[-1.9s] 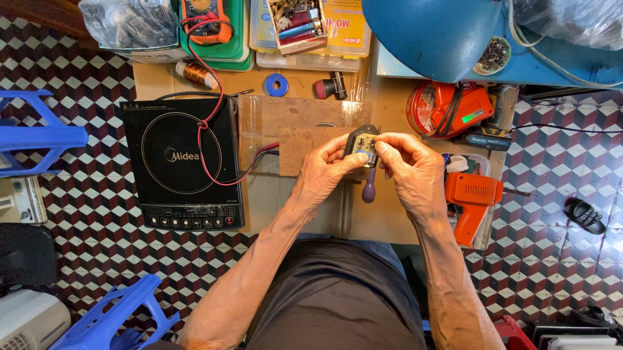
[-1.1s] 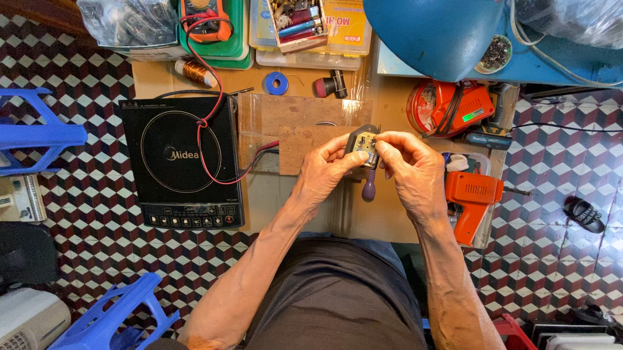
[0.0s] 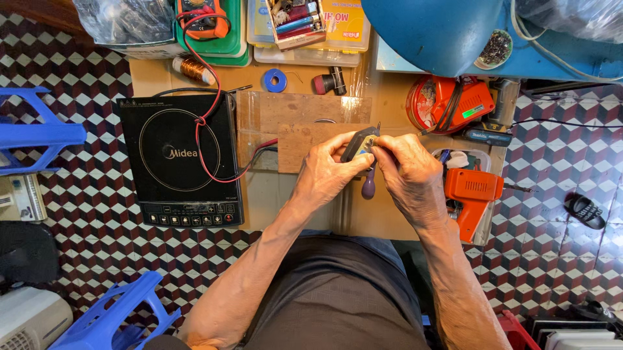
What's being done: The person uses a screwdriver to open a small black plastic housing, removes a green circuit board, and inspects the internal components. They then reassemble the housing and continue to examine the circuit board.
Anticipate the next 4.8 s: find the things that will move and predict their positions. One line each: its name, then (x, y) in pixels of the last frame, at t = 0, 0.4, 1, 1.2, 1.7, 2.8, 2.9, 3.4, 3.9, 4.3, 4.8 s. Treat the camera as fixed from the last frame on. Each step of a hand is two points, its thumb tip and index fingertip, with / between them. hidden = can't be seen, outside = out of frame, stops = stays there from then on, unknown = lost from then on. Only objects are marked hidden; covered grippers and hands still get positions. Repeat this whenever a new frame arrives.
small black plastic housing: (357, 143) (361, 142) (373, 135) (382, 126) (392, 109) (391, 105) (390, 105) (389, 106) stops
small green and tan circuit board: (366, 147) (368, 147) (376, 137) (385, 128) (397, 113) (395, 109) (394, 110) (393, 111) stops
left hand: (370, 157)/(368, 135) (373, 157)/(370, 135) (369, 143)/(374, 131) (374, 134)/(382, 121) (389, 120)/(395, 100) (386, 118)/(393, 94) (386, 119)/(392, 95) (384, 120)/(392, 99) (382, 123)/(388, 100) stops
right hand: (377, 151)/(378, 140) (380, 150)/(382, 141) (403, 136)/(404, 125) (408, 130)/(406, 116) (424, 118)/(424, 100) (419, 113)/(418, 95) (418, 113)/(418, 95) (418, 116)/(417, 98) (414, 118)/(413, 100) stops

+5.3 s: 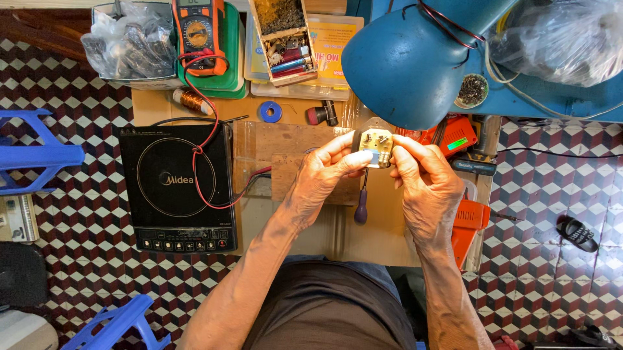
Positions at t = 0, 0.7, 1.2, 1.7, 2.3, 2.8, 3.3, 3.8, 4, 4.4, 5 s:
small black plastic housing: (371, 144) (374, 144) (372, 145) (370, 148) (368, 149) (363, 151) (361, 151) (363, 153) (364, 153) (362, 156) (357, 163)
small green and tan circuit board: (376, 147) (377, 146) (375, 147) (373, 151) (372, 155) (371, 156) (370, 155) (371, 157) (373, 157) (371, 161) (365, 167)
left hand: (364, 156)/(372, 136) (352, 149)/(368, 142) (355, 151)/(369, 148) (354, 156)/(368, 151) (358, 165)/(365, 156) (362, 173)/(359, 155) (363, 176)/(356, 158) (366, 178)/(358, 161) (366, 178)/(359, 160) (363, 181)/(356, 162) (358, 184)/(351, 163)
right hand: (397, 151)/(396, 136) (400, 150)/(398, 136) (398, 152)/(395, 138) (415, 157)/(414, 147) (393, 163)/(393, 154) (379, 160)/(380, 156) (380, 160)/(380, 157) (380, 161)/(382, 157) (380, 164)/(383, 158) (379, 167)/(379, 159) (375, 174)/(374, 167)

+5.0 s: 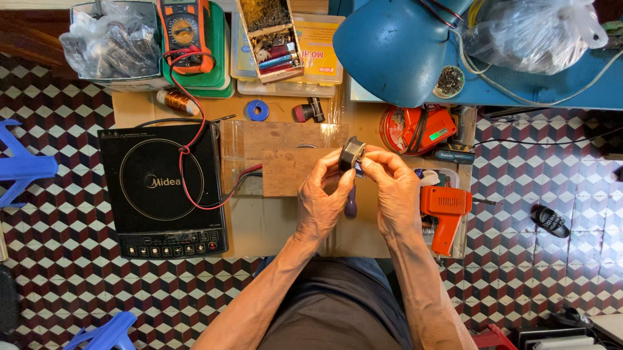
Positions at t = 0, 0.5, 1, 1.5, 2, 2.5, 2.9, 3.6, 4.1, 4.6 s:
small black plastic housing: (349, 154) (338, 159) (340, 163) (343, 166) (336, 170) (323, 170) (309, 173) (289, 172) (308, 180) (314, 172)
small green and tan circuit board: (358, 157) (346, 162) (345, 163) (349, 167) (343, 173) (332, 173) (318, 177) (295, 170) (325, 176) (329, 172)
left hand: (352, 173)/(344, 154) (340, 175)/(337, 163) (331, 170)/(336, 164) (335, 171)/(341, 166) (327, 180)/(336, 173) (325, 188)/(321, 169) (311, 191)/(307, 180) (282, 178)/(290, 174) (303, 187)/(305, 168) (316, 181)/(314, 162)
right hand: (367, 163)/(366, 157) (360, 170)/(357, 161) (366, 181)/(364, 163) (351, 193)/(362, 173) (338, 198)/(353, 179) (338, 181)/(338, 173) (332, 181)/(330, 181) (330, 179)/(333, 166) (334, 187)/(329, 175) (342, 180)/(334, 168)

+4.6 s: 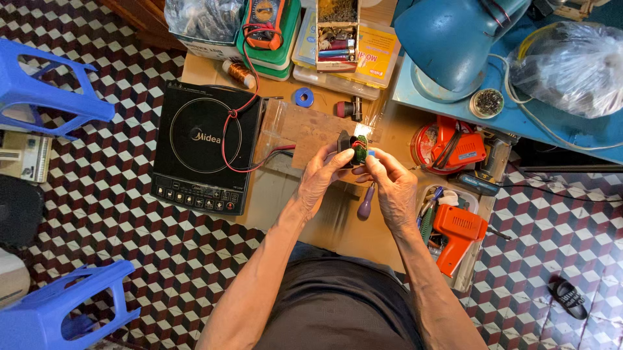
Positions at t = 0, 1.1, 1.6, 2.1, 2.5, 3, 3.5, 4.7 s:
small black plastic housing: (346, 149) (363, 127) (392, 110) hidden hidden hidden (390, 80) (392, 92)
small green and tan circuit board: (360, 150) (368, 151) (385, 128) (390, 120) (390, 113) (388, 104) (383, 105) (378, 113)
left hand: (347, 154)/(348, 143) (321, 123)/(324, 134) (332, 128)/(356, 148) (344, 117)/(363, 109) (365, 107)/(362, 94) (379, 120)/(375, 106) (377, 116)/(374, 109) (369, 120)/(369, 119)
right hand: (371, 159)/(365, 149) (389, 146)/(375, 147) (408, 135)/(389, 127) (413, 125)/(396, 119) (413, 120)/(395, 110) (409, 111)/(390, 98) (405, 112)/(387, 102) (399, 122)/(382, 109)

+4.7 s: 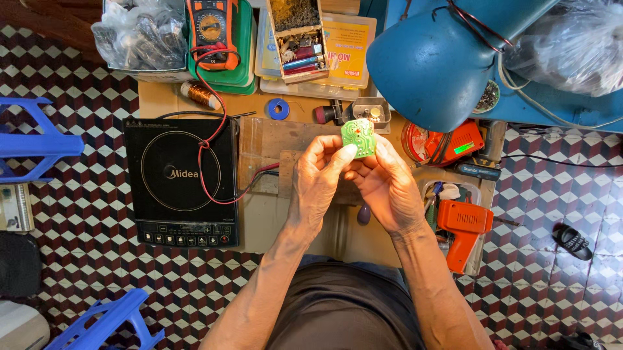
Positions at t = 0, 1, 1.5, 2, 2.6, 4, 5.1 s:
small black plastic housing: (371, 112) (360, 137) (361, 140) (355, 145) (353, 147) (349, 163) (355, 161)
small green and tan circuit board: (358, 138) (351, 158) (350, 161) (344, 165) (344, 167) (345, 171) (337, 174)
left hand: (350, 150)/(350, 145) (343, 181)/(343, 161) (347, 188)/(341, 163) (338, 192)/(336, 167) (335, 190)/(336, 169) (334, 189)/(337, 173) (319, 189)/(328, 178)
right hand: (384, 148)/(362, 131) (378, 169)/(355, 154) (375, 169)/(354, 157) (369, 174)/(348, 162) (367, 176)/(348, 164) (369, 167)/(348, 169) (349, 184)/(341, 176)

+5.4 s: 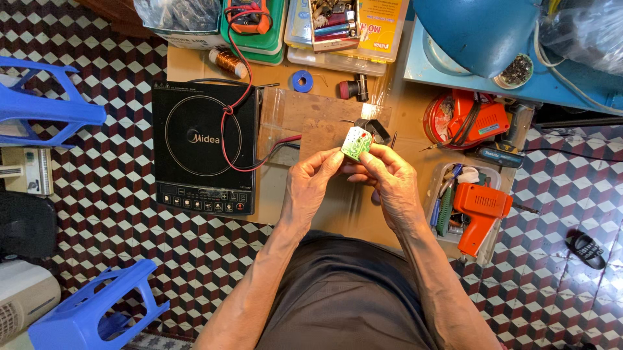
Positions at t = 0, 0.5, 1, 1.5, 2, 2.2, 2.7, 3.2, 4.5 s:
right hand: (366, 155)/(358, 148) (364, 158)/(358, 149) (364, 158)/(357, 149) (359, 155)/(355, 145) (356, 155)/(352, 142) stops

